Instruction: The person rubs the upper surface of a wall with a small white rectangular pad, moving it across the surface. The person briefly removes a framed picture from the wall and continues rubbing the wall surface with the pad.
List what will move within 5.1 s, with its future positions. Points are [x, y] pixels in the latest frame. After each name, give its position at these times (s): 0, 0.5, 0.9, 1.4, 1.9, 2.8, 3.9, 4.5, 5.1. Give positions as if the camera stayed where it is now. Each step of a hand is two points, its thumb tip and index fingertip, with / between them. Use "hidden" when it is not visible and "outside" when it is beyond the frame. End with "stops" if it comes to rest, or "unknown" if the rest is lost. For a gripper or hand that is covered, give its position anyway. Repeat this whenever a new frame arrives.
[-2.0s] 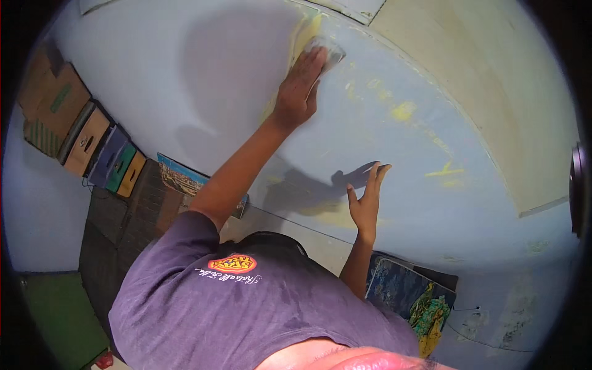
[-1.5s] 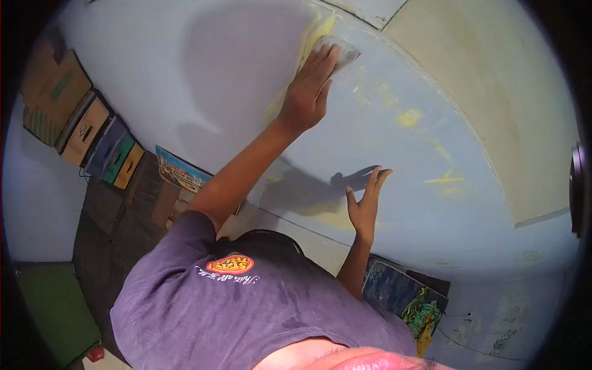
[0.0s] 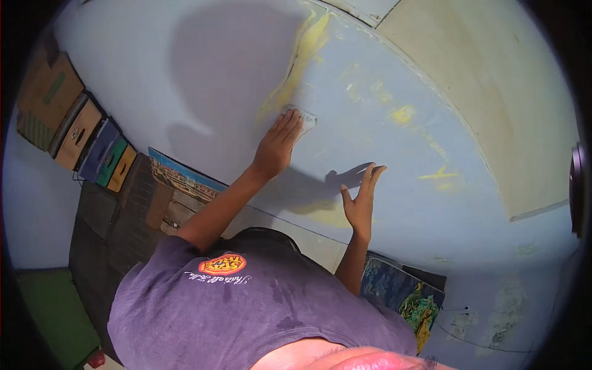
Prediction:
small folded sandpaper pad: [300, 121] [328, 66] [306, 111] [317, 100] [312, 62] [286, 160] [311, 204] [292, 214] [267, 193]
left hand: [291, 135]/[301, 118] [314, 83]/[326, 64] [298, 122]/[308, 105] [306, 116]/[314, 97] [311, 89]/[323, 66] [274, 156]/[284, 147] [300, 198]/[298, 197] [290, 207]/[288, 198] [267, 218]/[264, 166]
right hand: [343, 186]/[374, 161] [344, 187]/[374, 162] [343, 187]/[375, 163] [343, 187]/[373, 162] [342, 188]/[373, 163] [321, 188]/[338, 172] [329, 200]/[309, 190] [293, 216]/[287, 209] [275, 200]/[270, 191]

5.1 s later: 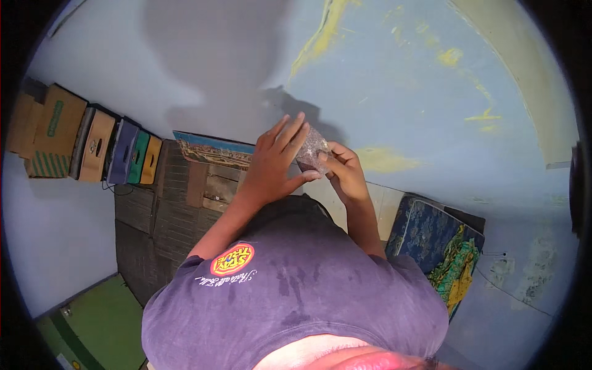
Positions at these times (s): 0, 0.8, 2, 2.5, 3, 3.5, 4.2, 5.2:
small folded sandpaper pad: [312, 150] [299, 178] [349, 38] [373, 4] [336, 58] [330, 81] [328, 100] [312, 117]
left hand: [317, 176]/[304, 122] [299, 186]/[299, 146] [289, 36]/[277, 10] [281, 35]/[270, 9] [284, 34]/[272, 8] [281, 34]/[270, 8] [280, 34]/[271, 9] [268, 135]/[272, 130]
right hand: [322, 156]/[314, 147] [300, 177]/[294, 166] [349, 52]/[340, 30] [369, 27]/outside [346, 69]/[329, 53] [339, 85]/[322, 75] [331, 108]/[321, 98] [319, 123]/[308, 114]

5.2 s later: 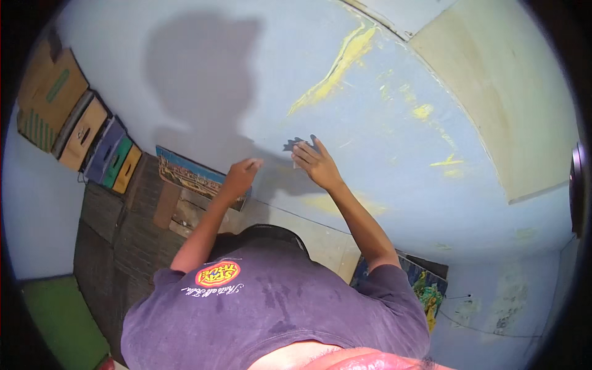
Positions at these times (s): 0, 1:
small folded sandpaper pad: [300, 154] [318, 126]
left hand: [258, 164]/[261, 161] [244, 171]/[251, 172]
right hand: [305, 161]/[296, 151] [324, 139]/[312, 128]

